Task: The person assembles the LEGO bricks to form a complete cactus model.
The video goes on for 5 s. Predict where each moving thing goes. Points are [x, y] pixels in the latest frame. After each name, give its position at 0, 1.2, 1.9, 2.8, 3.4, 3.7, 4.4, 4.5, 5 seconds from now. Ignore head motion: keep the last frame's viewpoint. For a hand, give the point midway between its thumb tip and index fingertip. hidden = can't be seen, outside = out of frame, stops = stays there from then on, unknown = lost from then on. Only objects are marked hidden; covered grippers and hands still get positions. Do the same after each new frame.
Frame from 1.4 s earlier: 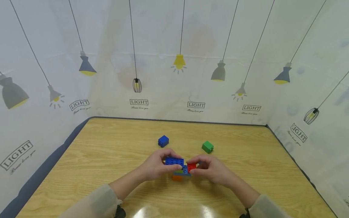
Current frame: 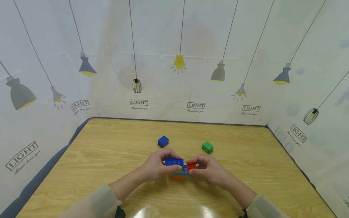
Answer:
blue square LEGO brick: [163, 142] [163, 142] [163, 142] [163, 142] [163, 142] [164, 142] [162, 142] [162, 144] [162, 150]
left hand: [182, 160] [179, 160] [177, 159] [175, 159] [160, 139] [163, 139] [164, 141] [164, 142] [165, 149]

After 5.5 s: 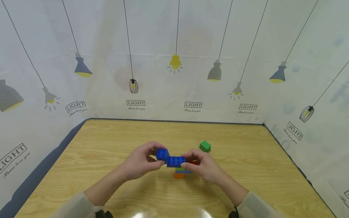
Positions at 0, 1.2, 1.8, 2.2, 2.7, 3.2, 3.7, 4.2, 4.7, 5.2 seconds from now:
blue square LEGO brick: hidden hidden hidden hidden hidden [211, 175] [211, 175] [211, 174] [211, 173] [213, 159]
left hand: [167, 155] [172, 152] stops
right hand: [182, 159] [181, 158] [181, 158] [182, 158] [182, 158] [191, 156] [208, 157] [212, 169] [211, 172] [212, 157]

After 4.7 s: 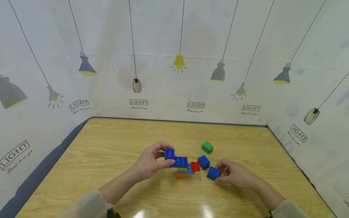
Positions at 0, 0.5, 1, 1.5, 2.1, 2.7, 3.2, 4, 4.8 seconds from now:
blue square LEGO brick: [214, 174] [216, 160] [209, 153] [195, 154] [186, 155] stops
right hand: [214, 173] [214, 158] [207, 152] [196, 151] [185, 153] stops

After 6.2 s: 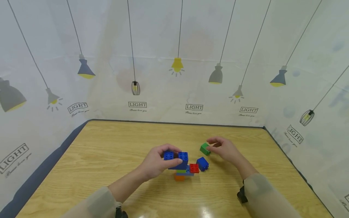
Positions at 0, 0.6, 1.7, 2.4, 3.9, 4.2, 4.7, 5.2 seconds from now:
green square LEGO brick: [206, 149] [205, 148] [201, 143] [187, 150] [184, 152] stops
right hand: [205, 143] [204, 146] [201, 139] [187, 148] [183, 151] [184, 150] [196, 148] [206, 151]

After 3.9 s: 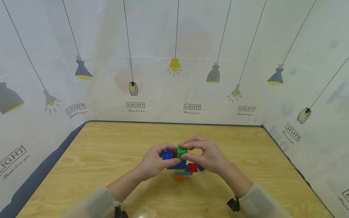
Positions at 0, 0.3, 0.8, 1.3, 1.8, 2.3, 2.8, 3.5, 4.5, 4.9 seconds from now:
blue square LEGO brick: [201, 167] [201, 167] [201, 167] [201, 167] [201, 163] [202, 165] [210, 158] [204, 159] [198, 163] [199, 163]
right hand: [181, 151] [182, 150] [194, 148] [204, 150] [200, 158] [202, 162] [206, 152] [200, 156] [194, 160] [194, 160]

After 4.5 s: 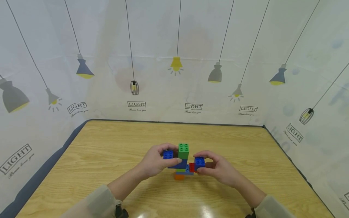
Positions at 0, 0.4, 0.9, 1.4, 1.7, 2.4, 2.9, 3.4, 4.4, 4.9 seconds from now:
multicolored LEGO cactus assembly: [181, 168] [181, 168] [182, 168] [182, 167] [181, 167] [183, 166] [184, 166] [184, 165] [184, 160] [184, 157]
blue square LEGO brick: [168, 155] [169, 156] [168, 156] [168, 158] [168, 158] [170, 158] [170, 158] [171, 156] [169, 147] [170, 144]
blue square LEGO brick: [184, 161] [184, 161] [184, 162] [183, 162] [183, 162] [184, 161] [185, 161] [185, 160] [183, 147] [184, 145]
green square LEGO brick: [184, 151] [184, 152] [184, 152] [183, 152] [183, 151] [184, 150] [185, 150] [185, 149] [183, 136] [183, 134]
blue square LEGO brick: [200, 163] [200, 163] [200, 164] [200, 164] [199, 164] [200, 162] [201, 163] [201, 162] [202, 156] [201, 153]
left hand: [181, 153] [181, 153] [181, 152] [170, 154] [168, 158] [171, 158] [172, 158] [172, 157] [172, 147] [172, 145]
right hand: [195, 160] [195, 160] [195, 160] [202, 160] [200, 164] [198, 162] [199, 163] [200, 161] [199, 156] [199, 153]

